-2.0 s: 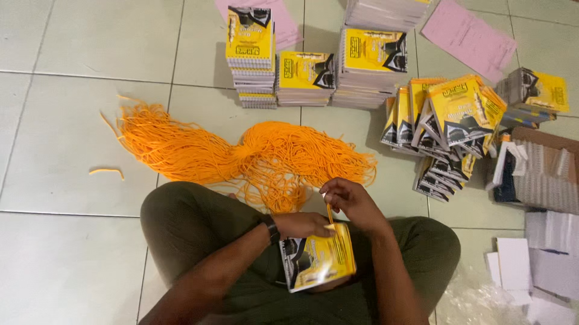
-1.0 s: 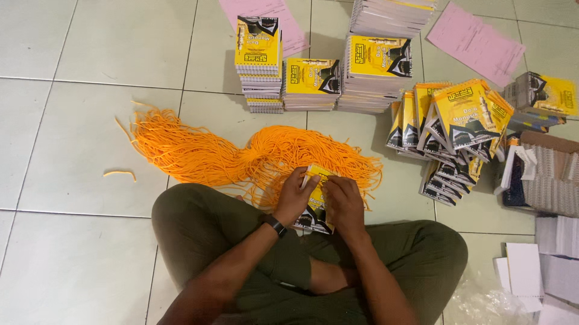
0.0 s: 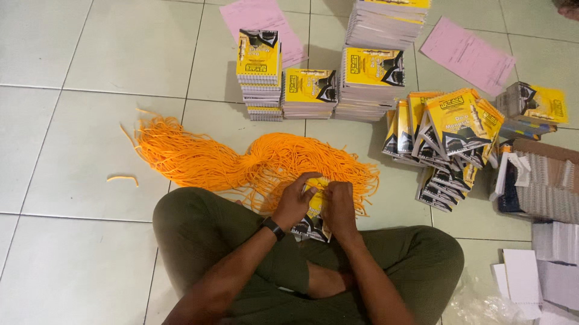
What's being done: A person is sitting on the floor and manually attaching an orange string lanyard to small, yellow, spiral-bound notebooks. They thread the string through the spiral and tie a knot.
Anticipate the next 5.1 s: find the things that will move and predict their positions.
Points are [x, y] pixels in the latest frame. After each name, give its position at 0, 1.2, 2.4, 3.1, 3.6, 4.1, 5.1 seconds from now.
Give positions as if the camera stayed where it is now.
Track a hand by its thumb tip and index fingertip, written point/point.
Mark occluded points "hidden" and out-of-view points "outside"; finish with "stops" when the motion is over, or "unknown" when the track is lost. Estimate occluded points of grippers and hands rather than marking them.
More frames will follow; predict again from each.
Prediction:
yellow spiral notebook: [314, 209] [307, 224] [310, 221] [306, 218] [346, 172] [475, 106] [477, 106]
orange string lanyard: [319, 183] [316, 196] [319, 193] [325, 189] [342, 145] [496, 94] [499, 97]
orange string lanyard: hidden hidden hidden hidden hidden [303, 196] [331, 170]
left hand: [314, 186]/[322, 173] [316, 192]/[314, 194] [313, 193]/[319, 187] [316, 189]/[316, 183] [305, 172]/[289, 154] [306, 185]/[303, 176] [278, 171]/[282, 168]
right hand: [330, 195]/[328, 192] [317, 203]/[318, 196] [322, 200]/[324, 196] [327, 196]/[341, 182] [358, 181]/[363, 171] [462, 132]/[482, 123] [391, 176]/[385, 174]

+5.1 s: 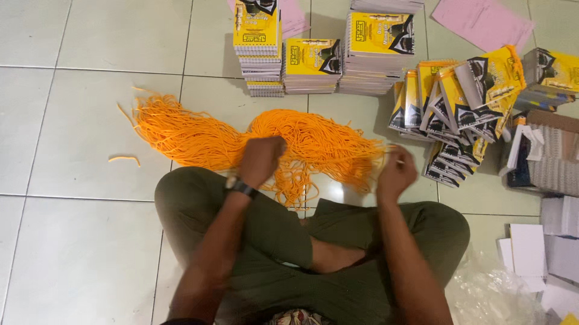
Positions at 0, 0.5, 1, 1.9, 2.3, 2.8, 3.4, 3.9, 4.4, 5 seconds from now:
yellow spiral notebook: [313, 57] [313, 57] [313, 57] [313, 57] [311, 61] [313, 145] [319, 163] stops
orange string lanyard: [335, 147] [222, 109] [336, 185] [334, 193] [336, 192] [335, 196] [368, 145] [361, 152] [353, 163] [352, 170]
left hand: [280, 149]/[284, 146] [198, 89]/[208, 92] [332, 193]/[329, 200] [292, 86]/[290, 90] [298, 65]/[293, 79] [311, 132]/[309, 123] [316, 148]/[321, 138] [312, 150]/[321, 141] stops
right hand: [397, 152]/[390, 150] [423, 150]/[420, 149] [333, 164]/[320, 163] [360, 148]/[352, 152] [365, 148]/[361, 146] [378, 143]/[373, 141] [377, 145]/[373, 141] [364, 147]/[361, 148] [355, 161]/[352, 162] [354, 171]/[353, 169]

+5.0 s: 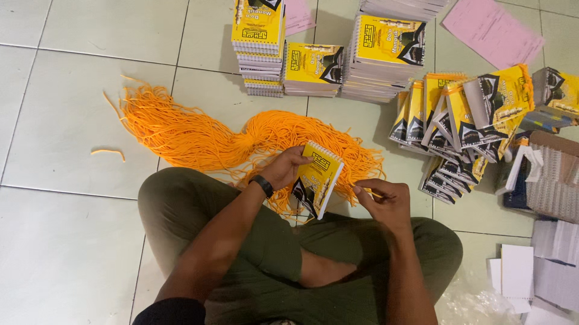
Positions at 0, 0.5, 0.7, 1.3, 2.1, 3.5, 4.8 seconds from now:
orange string lanyard: [353, 186] [356, 188] [355, 189] [348, 179] [342, 168] [325, 168] [323, 168]
left hand: [314, 161]/[325, 151] [317, 163]/[328, 155] [317, 164]/[328, 157] [318, 165]/[328, 157] [317, 144]/[324, 161] [329, 165]/[325, 181] [319, 162]/[321, 165]
right hand: [354, 187]/[353, 186] [360, 188]/[358, 189] [358, 189]/[355, 188] [351, 178]/[351, 179] [347, 171]/[350, 155] [323, 180]/[328, 148] [333, 171]/[337, 150]

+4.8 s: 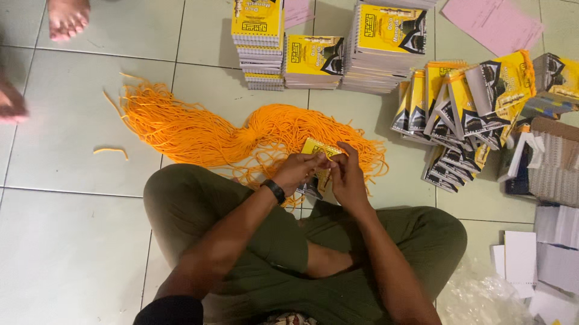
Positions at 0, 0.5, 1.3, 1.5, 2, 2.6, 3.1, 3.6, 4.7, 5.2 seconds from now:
orange string lanyard: [326, 162] [321, 163] [301, 170] [302, 170] [303, 173] [304, 173] [333, 164] stops
left hand: [321, 156]/[323, 160] [324, 148]/[330, 147] [308, 130]/[312, 128] [305, 128]/[311, 127] [303, 126]/[309, 122] [304, 126]/[312, 125] [331, 156]/[337, 163] [330, 163]/[333, 170] [327, 164]/[329, 168] [332, 167]/[333, 161]
right hand: [336, 164]/[339, 144] [324, 176]/[327, 151] [309, 204]/[308, 200] [307, 205]/[308, 203] [310, 213]/[317, 211] [312, 214]/[316, 210] [335, 164]/[334, 157] [334, 167]/[335, 161] [341, 165]/[338, 163] [339, 159]/[338, 162]

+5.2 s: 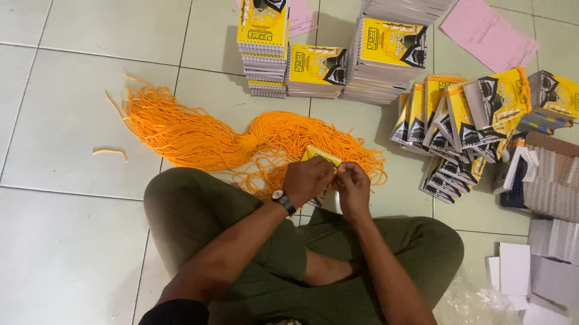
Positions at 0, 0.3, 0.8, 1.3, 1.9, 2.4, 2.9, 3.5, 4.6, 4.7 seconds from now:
yellow spiral notebook: [318, 175] [318, 175] [319, 177] [318, 176] [318, 176] [318, 178] [319, 176] [316, 177] [291, 162] [295, 184]
orange string lanyard: [336, 172] [337, 171] [333, 174] [338, 172] [332, 170] [329, 173] [334, 178] [332, 177] [394, 201] [383, 203]
left hand: [333, 174]/[333, 168] [333, 175]/[336, 168] [328, 172]/[331, 166] [332, 176]/[329, 173] [330, 172]/[326, 166] [328, 173]/[326, 168] [327, 180]/[336, 164] [332, 186]/[326, 180] [274, 145]/[272, 131] [283, 167]/[292, 153]
right hand: [340, 167]/[339, 169] [339, 169]/[340, 169] [334, 173]/[333, 172] [338, 172]/[337, 172] [333, 172]/[333, 170] [333, 174]/[332, 171] [338, 178]/[335, 177] [334, 171]/[330, 177] [432, 192]/[428, 199] [421, 189]/[418, 193]

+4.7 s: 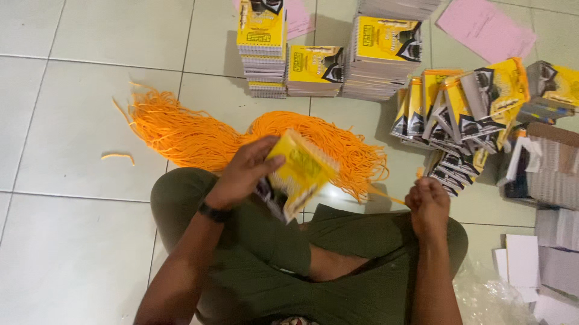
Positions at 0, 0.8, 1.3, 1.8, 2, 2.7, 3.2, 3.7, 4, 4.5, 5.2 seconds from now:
yellow spiral notebook: [296, 175] [308, 258] [292, 218] [302, 274] [299, 267] [304, 249] [305, 248] [308, 242] [312, 245] [309, 247] [312, 208]
orange string lanyard: [385, 195] [334, 201] [360, 202] [307, 219] [303, 218] [301, 216] [301, 219] [312, 210] [312, 213] [312, 214] [314, 175]
left hand: [284, 159]/[292, 146] [312, 232]/[310, 238] [277, 192]/[292, 188] [313, 248]/[303, 251] [297, 231]/[286, 238] [298, 227]/[297, 208] [290, 228]/[293, 223] [308, 214]/[312, 211] [309, 218]/[310, 217] [310, 224]/[308, 221] [301, 184]/[299, 168]
right hand: [422, 180]/[419, 183] [366, 139]/[367, 156] [390, 191]/[388, 188] [298, 222]/[304, 222] [305, 224]/[307, 217] [305, 224]/[304, 216] [302, 226]/[300, 220] [318, 218]/[313, 213] [316, 221]/[313, 219] [312, 240]/[322, 205] [323, 214]/[331, 195]

